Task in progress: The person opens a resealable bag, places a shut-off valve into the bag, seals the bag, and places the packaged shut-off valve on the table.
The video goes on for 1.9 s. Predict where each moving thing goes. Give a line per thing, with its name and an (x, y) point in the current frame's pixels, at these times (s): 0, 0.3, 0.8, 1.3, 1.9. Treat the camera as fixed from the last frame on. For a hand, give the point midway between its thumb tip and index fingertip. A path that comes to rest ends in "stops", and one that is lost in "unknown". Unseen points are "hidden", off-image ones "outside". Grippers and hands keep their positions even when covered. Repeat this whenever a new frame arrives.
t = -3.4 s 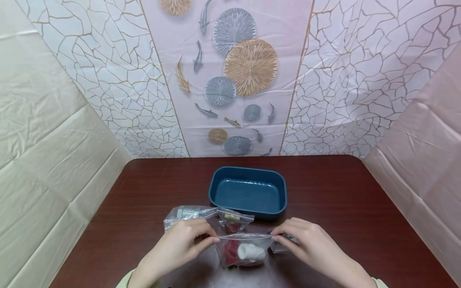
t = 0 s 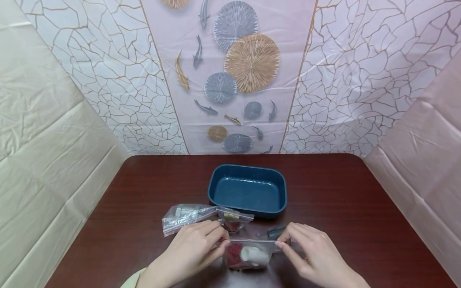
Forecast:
clear resealable bag with red-and-white shut-off valve: (248, 254) (248, 253) (248, 251) (250, 253) (257, 267)
left hand: (231, 239) (225, 237) (225, 235) (231, 239) (242, 257)
right hand: (281, 243) (283, 243) (284, 241) (286, 239) (284, 255)

